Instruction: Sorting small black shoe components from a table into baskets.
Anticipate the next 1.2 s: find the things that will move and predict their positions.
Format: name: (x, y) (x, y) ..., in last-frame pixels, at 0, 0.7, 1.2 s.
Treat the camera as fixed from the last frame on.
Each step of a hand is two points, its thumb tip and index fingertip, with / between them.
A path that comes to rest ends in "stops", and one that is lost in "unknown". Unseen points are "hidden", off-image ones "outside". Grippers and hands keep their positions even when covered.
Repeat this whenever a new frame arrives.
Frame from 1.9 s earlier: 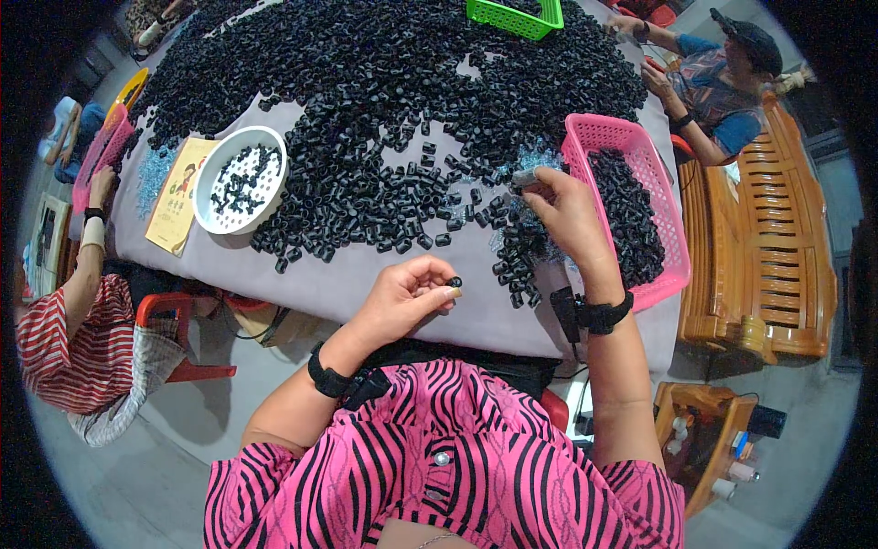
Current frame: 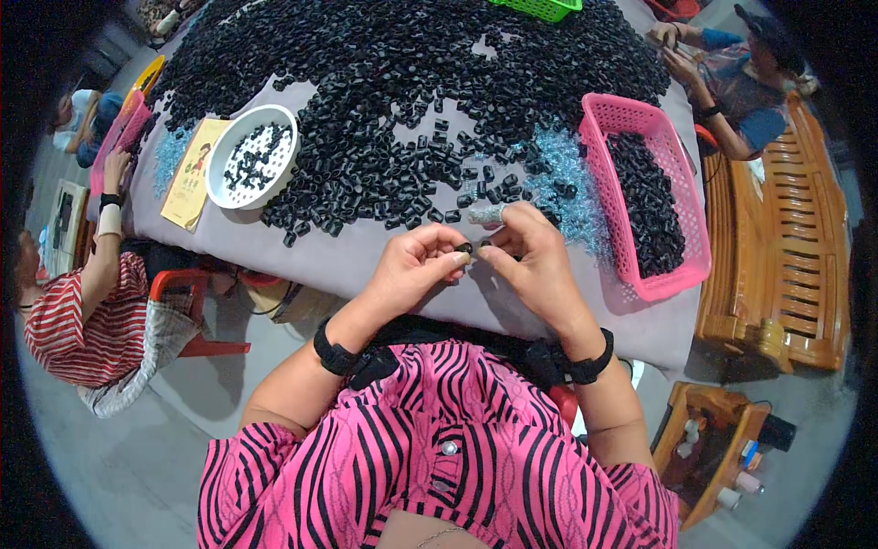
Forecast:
small black plastic shoe component: (465, 248) (467, 249) (487, 247)
left hand: (461, 256)/(466, 248) (464, 255)/(467, 246) (483, 250)/(488, 247)

